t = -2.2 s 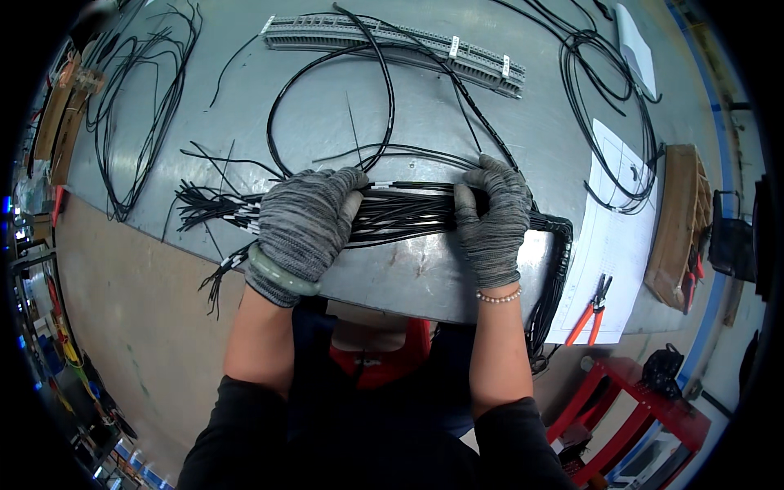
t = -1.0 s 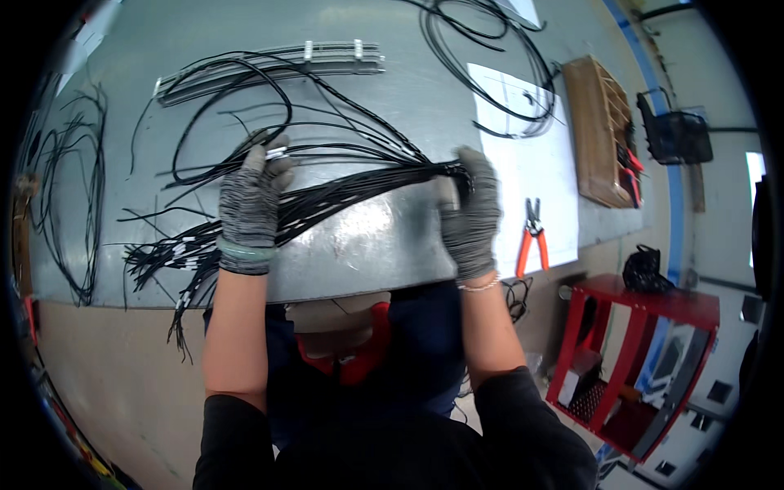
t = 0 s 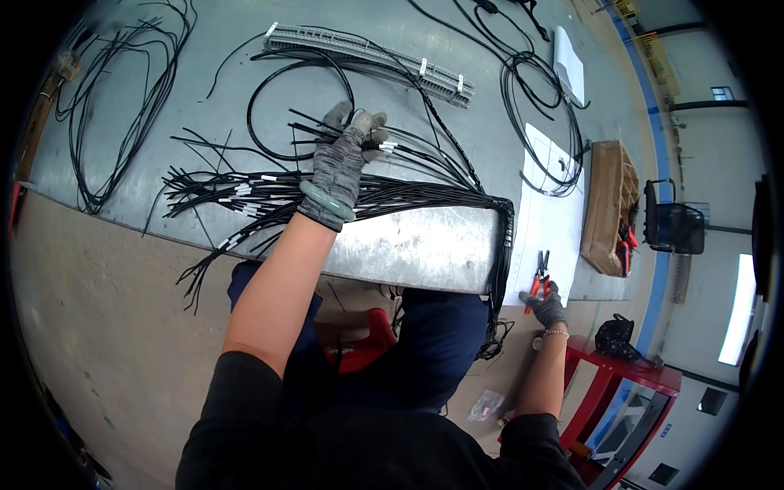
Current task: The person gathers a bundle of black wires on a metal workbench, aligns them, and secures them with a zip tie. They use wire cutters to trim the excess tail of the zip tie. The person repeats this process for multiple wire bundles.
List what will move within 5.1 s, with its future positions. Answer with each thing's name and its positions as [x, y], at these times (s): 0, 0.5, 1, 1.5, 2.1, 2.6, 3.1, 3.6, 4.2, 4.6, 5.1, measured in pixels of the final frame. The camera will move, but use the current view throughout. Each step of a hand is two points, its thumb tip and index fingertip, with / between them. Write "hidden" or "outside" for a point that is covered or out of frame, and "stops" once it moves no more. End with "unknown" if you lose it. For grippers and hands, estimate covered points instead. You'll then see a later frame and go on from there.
orange-handled wire cutters: [540, 279] [557, 267] [432, 165] [439, 162] [438, 170] [452, 157] [454, 154] [476, 200] [492, 275] [531, 239] [534, 249]
bundle of black wires with white labels: [374, 194] [376, 196] [381, 196] [392, 197] [377, 201] [399, 195] [395, 198] [386, 198] [405, 194] [400, 193] [398, 194]
left hand: [364, 114]/[354, 105] [353, 124]/[365, 128] [357, 137]/[364, 135] [385, 155]/[385, 147] [355, 119]/[376, 136] [400, 157]/[404, 172] [406, 156]/[409, 166] [394, 142]/[401, 143] [366, 130]/[388, 137] [353, 131]/[381, 140] [386, 151]/[398, 131]
right hand: [522, 297]/[553, 282] [543, 286]/[552, 272] [437, 212]/[459, 162] [452, 207]/[469, 159] [456, 210]/[466, 165] [474, 205]/[483, 145] [476, 197]/[485, 144] [466, 238]/[462, 191] [479, 301]/[499, 254] [518, 227]/[543, 217] [423, 165]/[428, 152]

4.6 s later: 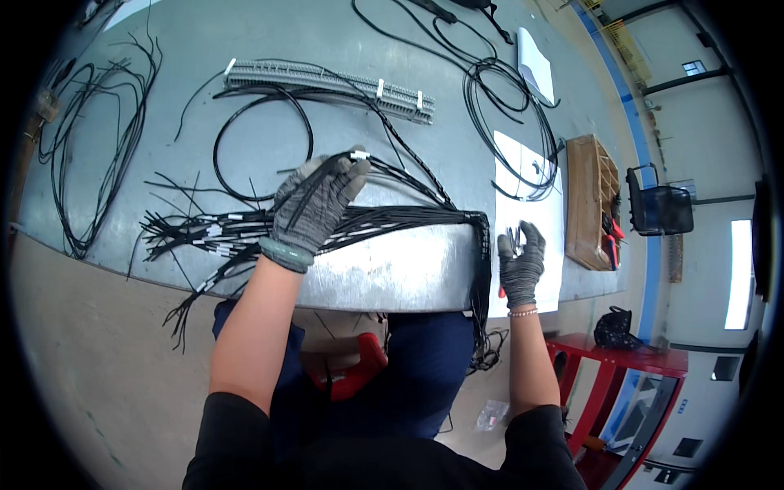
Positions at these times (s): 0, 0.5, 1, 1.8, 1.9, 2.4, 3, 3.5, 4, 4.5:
bundle of black wires with white labels: [368, 220] [367, 221] [359, 218] [351, 222] [350, 222] [344, 223] [348, 223] [349, 223] [346, 223] [341, 222]
left hand: [314, 163]/[343, 169] [350, 179]/[359, 157] [321, 143]/[330, 140] [344, 150]/[344, 150] [339, 139]/[346, 150] [312, 130]/[323, 141] [351, 165]/[348, 156] [345, 151]/[344, 152] [345, 152]/[344, 146] [345, 157]/[350, 149]
right hand: [498, 238]/[523, 225] [391, 188]/[394, 175] [381, 180]/[382, 171] [389, 183]/[390, 176] [389, 184]/[390, 177] [388, 184]/[389, 178] [388, 182]/[390, 173] [388, 181]/[390, 173] [388, 180]/[391, 173] [358, 166]/[361, 151]

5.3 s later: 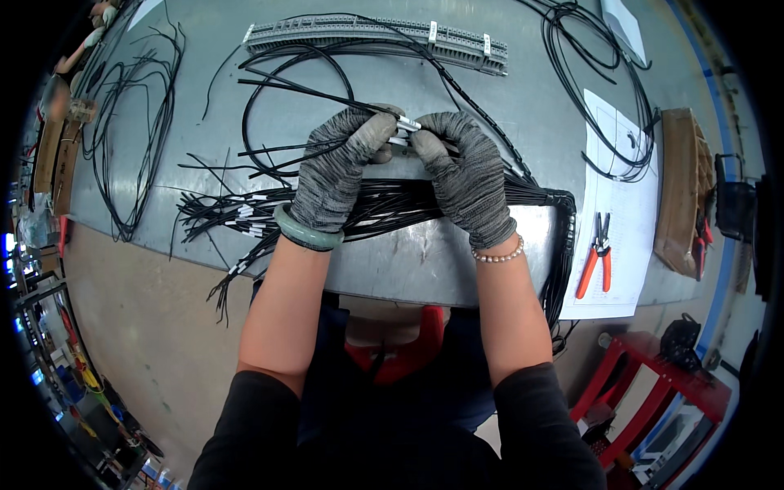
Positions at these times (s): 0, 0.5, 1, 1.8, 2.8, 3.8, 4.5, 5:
bundle of black wires with white labels: [392, 203] [389, 205] [390, 202] [396, 201] [396, 201] [447, 200] [482, 204] [522, 226]
left hand: [385, 118]/[393, 116] [387, 114]/[393, 122] [380, 123]/[384, 110] [394, 127]/[390, 115] [385, 124]/[383, 109] [409, 244]/[398, 243] [589, 88]/[588, 75] [620, 120]/[608, 113]
right hand: [413, 138]/[417, 129] [416, 134]/[416, 126] [418, 139]/[420, 126] [425, 131]/[424, 122] [427, 134]/[423, 123] [558, 99]/[536, 97] [539, 117]/[528, 119] [657, 103]/[631, 100]

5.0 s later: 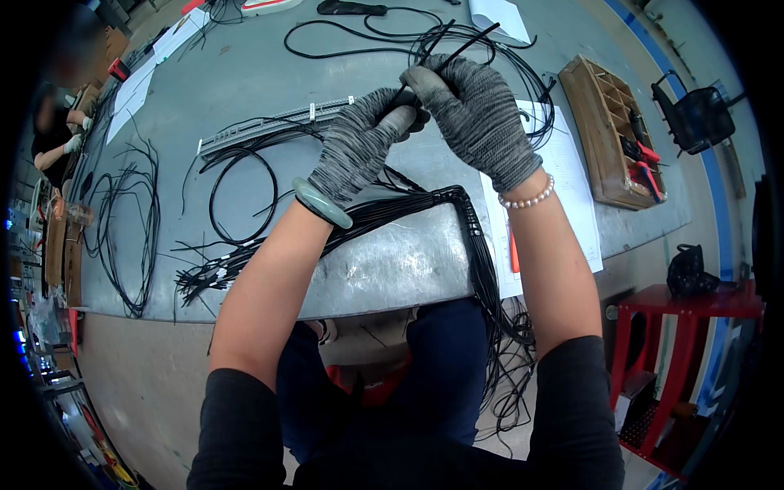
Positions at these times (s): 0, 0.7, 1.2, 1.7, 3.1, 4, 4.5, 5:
left hand: [414, 108]/[420, 108] [382, 176]/[379, 157] [381, 167]/[386, 165] [380, 176]/[387, 168] [407, 185]/[409, 176] [431, 177]/[418, 172] [395, 175]/[405, 170] [403, 188]/[410, 180]
right hand: [405, 80]/[415, 89] [404, 56]/[417, 83] [388, 68]/[397, 84] [437, 193]/[438, 187] [428, 203]/[429, 189] stops

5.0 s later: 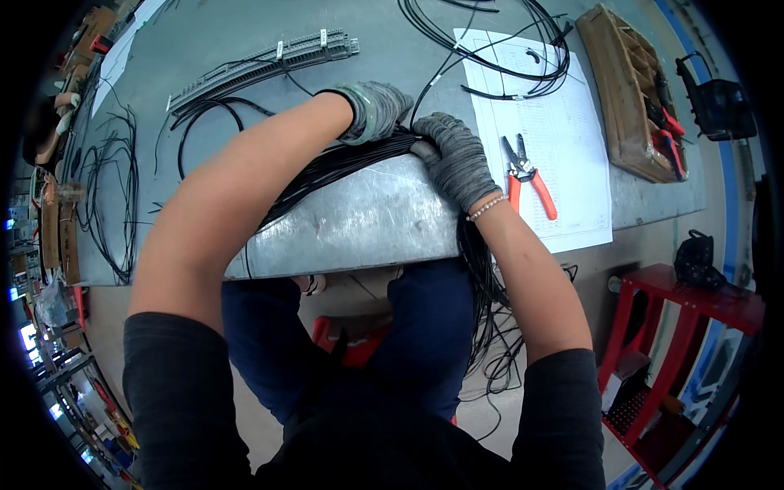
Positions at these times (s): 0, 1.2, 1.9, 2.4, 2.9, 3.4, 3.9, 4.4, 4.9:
bundle of black wires with white labels: [343, 163] [319, 172] [326, 174] [340, 170] [332, 165] [320, 158] [340, 164] [340, 171] [283, 173]
black spiral cable wrap: [233, 108] [324, 255] [352, 259] stops
left hand: [384, 130]/[394, 120] [296, 301]/[297, 280] [371, 135]/[374, 126] [372, 136]/[371, 129] [391, 162]/[394, 133] [396, 153]/[390, 137] [402, 150]/[397, 130] [413, 144]/[397, 137] [412, 150]/[400, 139]
right hand: [415, 146]/[420, 128] [415, 157]/[416, 147] [409, 162]/[412, 148] [414, 165]/[414, 147] [411, 156]/[415, 148] [423, 157]/[417, 141] [412, 156]/[417, 149] [420, 156]/[412, 148] [420, 176]/[415, 158]

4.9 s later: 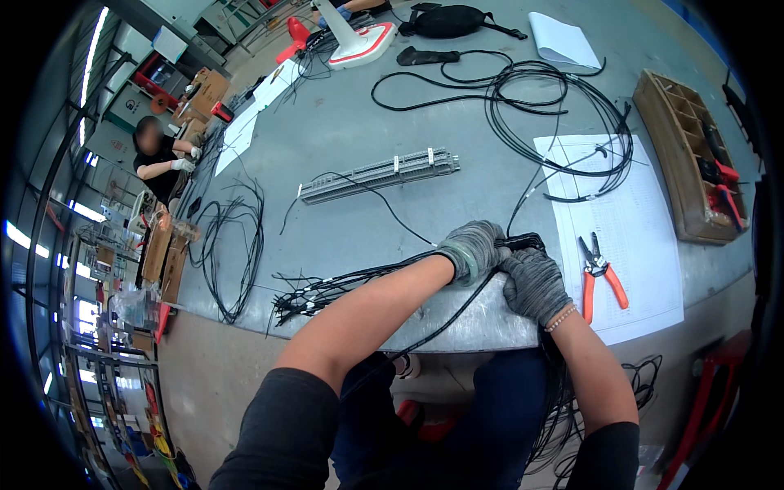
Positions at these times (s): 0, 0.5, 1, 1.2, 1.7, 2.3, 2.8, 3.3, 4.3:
bundle of black wires with white labels: [398, 266] [384, 276] [395, 278] [398, 278] [436, 271] [432, 270] [408, 270] [400, 277] [432, 278]
black spiral cable wrap: [441, 328] [414, 339] [406, 322] [404, 315] [398, 300] [396, 295] [287, 103] [335, 139] [393, 184]
left hand: [504, 253]/[495, 244] [503, 252]/[496, 244] [498, 245]/[501, 233] [495, 247]/[500, 234] [481, 239]/[490, 231] [493, 228]/[479, 226] [257, 99]/[255, 81] unknown
right hand: [510, 276]/[506, 260] [516, 252]/[522, 230] [513, 255]/[521, 230] stops

